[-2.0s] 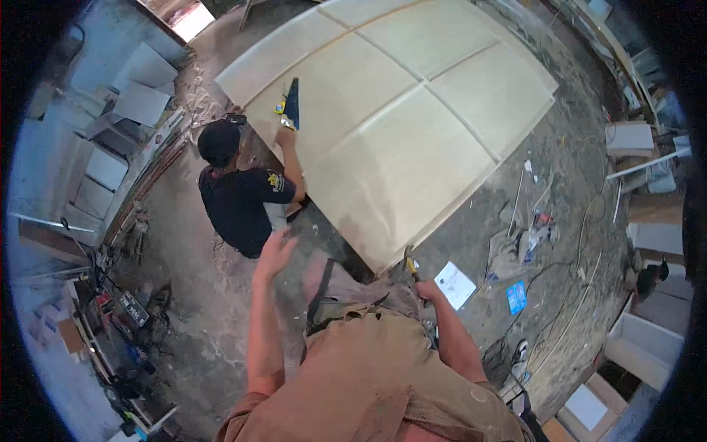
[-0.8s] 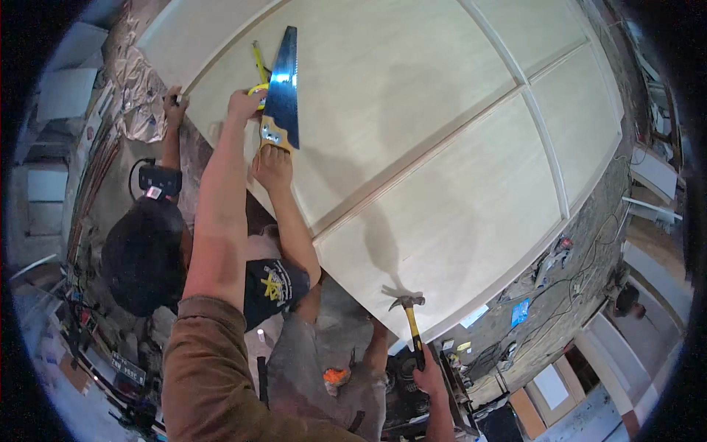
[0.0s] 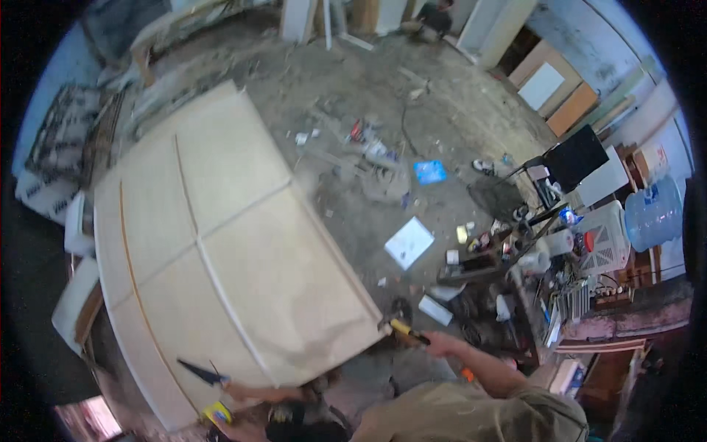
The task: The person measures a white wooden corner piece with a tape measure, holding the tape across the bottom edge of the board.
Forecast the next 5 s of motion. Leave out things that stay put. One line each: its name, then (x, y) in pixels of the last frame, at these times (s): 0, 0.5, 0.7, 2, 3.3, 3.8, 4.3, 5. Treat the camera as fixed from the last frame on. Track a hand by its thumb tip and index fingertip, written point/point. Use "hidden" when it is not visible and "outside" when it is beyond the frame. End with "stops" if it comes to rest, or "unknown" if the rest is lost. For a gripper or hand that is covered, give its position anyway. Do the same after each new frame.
yellow and blue tape measure: (218, 413) (330, 276) (339, 247) (279, 86) (233, 56) (242, 37) (226, 25) (226, 17)
claw hammer with yellow and black handle: (404, 329) (473, 277) (478, 266) hidden hidden (295, 9) outside outside
left hand: (224, 411)/(214, 409) (309, 282)/(315, 273) (319, 245)/(328, 235) (265, 97)/(274, 95) (232, 64)/(234, 67) (241, 43)/(241, 47) (227, 30)/(227, 32) (238, 20)/(237, 23)
right hand: (421, 352)/(417, 335) (471, 303)/(467, 299) (474, 293)/(471, 284) (386, 151)/(390, 155) (307, 49)/(310, 52) (298, 15)/(301, 16) outside outside

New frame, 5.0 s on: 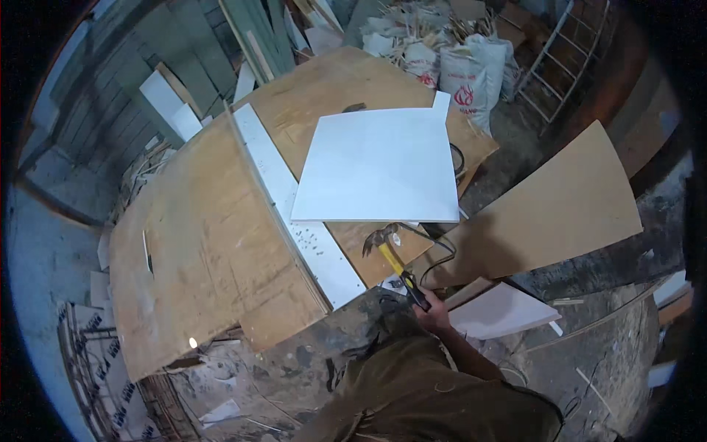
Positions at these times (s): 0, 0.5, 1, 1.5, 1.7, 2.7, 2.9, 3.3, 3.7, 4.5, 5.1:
yellow and blue tape measure: (321, 402) (301, 366) (340, 374) (349, 390) (361, 397) hidden hidden (316, 371) (319, 355) (449, 403) (576, 430)
claw hammer with yellow and black handle: (394, 263) (374, 240) (365, 232) (365, 232) (365, 232) (365, 232) (365, 232) (365, 232) (365, 232) (365, 232) hidden
white rectangular board: (376, 166) (376, 166) (370, 168) (366, 147) (328, 148) (238, 215) (303, 153) (399, 123) (406, 133) stops
left hand: (348, 378)/(347, 379) (300, 352)/(303, 352) (337, 362)/(336, 362) (345, 382)/(345, 381) (347, 392)/(349, 393) (284, 406)/(290, 405) (294, 391)/(300, 391) (317, 375)/(322, 376) (319, 362)/(322, 364) (456, 398)/(451, 394) (572, 435)/(569, 431)
right hand: (415, 309)/(417, 289) (394, 268)/(399, 252) (394, 209)/(385, 211) (387, 164)/(381, 163) (362, 183)/(369, 171) (281, 243)/(278, 230) (343, 182)/(341, 173) (400, 142)/(395, 143) (381, 228)/(376, 232) (487, 402)/(477, 401) (588, 440)/outside

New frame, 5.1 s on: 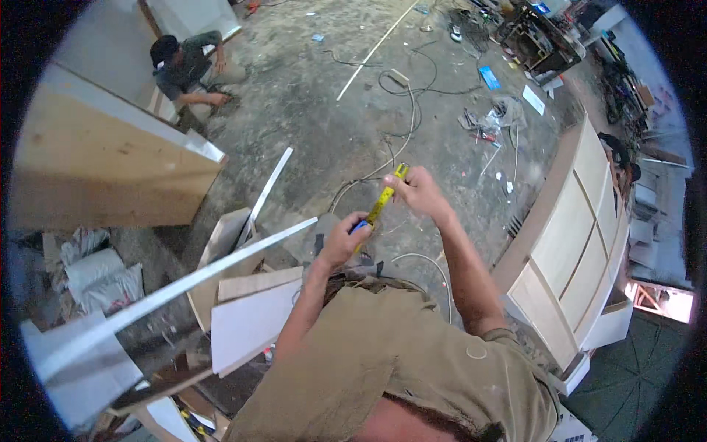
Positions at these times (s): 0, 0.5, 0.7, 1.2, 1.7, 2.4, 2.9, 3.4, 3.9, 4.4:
yellow and blue tape measure: (360, 228) (342, 69) (322, 41) outside outside outside outside outside outside outside
left hand: (371, 230)/(370, 220) (359, 84)/(353, 72) (340, 54)/(333, 43) outside outside outside (208, 7)/(210, 8) (236, 19)/(237, 24) (221, 19)/(222, 25) outside/(241, 0)
right hand: (390, 181)/(398, 195) (419, 1)/(416, 15) outside outside outside outside outside outside outside outside/(241, 1)

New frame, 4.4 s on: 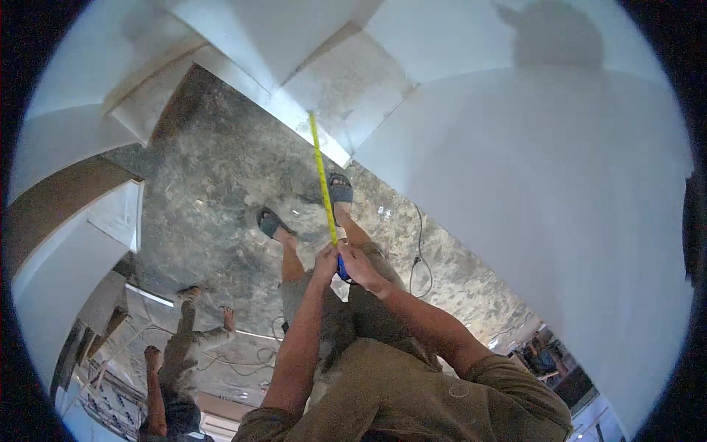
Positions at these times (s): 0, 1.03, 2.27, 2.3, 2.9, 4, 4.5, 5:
yellow and blue tape measure: (345, 267) (352, 197) (381, 186) (381, 186) (381, 184) stops
left hand: (340, 243)/(346, 242) (334, 176)/(336, 179) (282, 94)/(283, 98) (282, 93)/(282, 97) (281, 93)/(279, 97) stops
right hand: (341, 244)/(339, 248) (348, 189)/(347, 188) (380, 184)/(384, 180) stops

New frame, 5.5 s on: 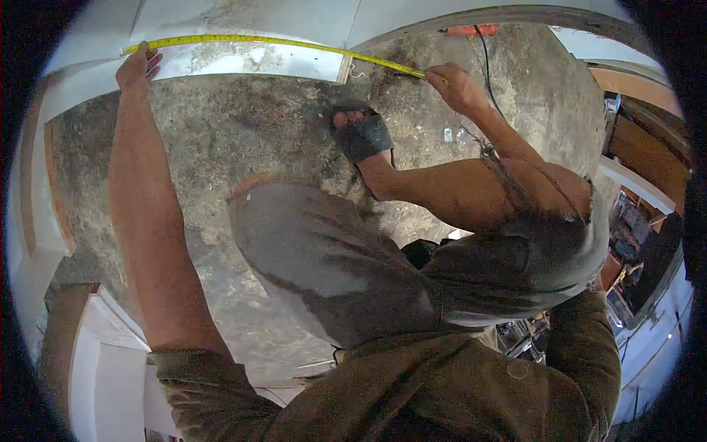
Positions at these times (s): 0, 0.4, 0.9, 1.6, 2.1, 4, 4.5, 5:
yellow and blue tape measure: (434, 77) (436, 76) (441, 76) (432, 82) (434, 82) (458, 85) (455, 85) (438, 94)
right hand: (430, 77)/(430, 69) (433, 77)/(433, 70) (433, 76)/(435, 67) (433, 86)/(435, 72) (433, 83)/(432, 73) (445, 85)/(450, 71) (440, 86)/(448, 69) (432, 93)/(435, 82)

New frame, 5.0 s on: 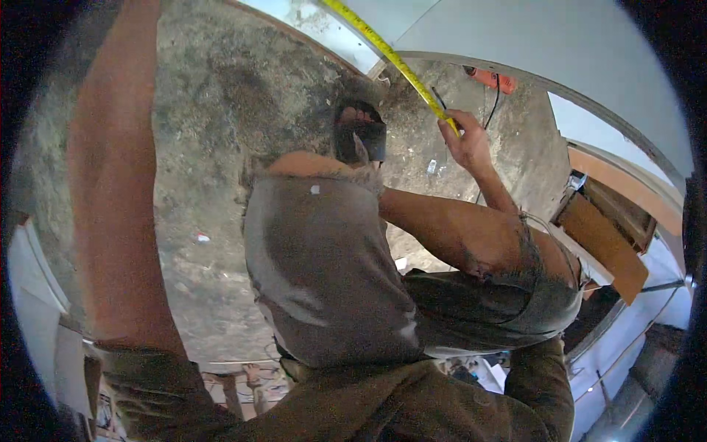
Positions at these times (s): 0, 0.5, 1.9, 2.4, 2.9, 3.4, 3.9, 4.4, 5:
yellow and blue tape measure: (453, 126) (446, 111) (434, 103) stops
right hand: (442, 122)/(448, 113) (439, 113)/(438, 108) (428, 100)/(431, 102) stops

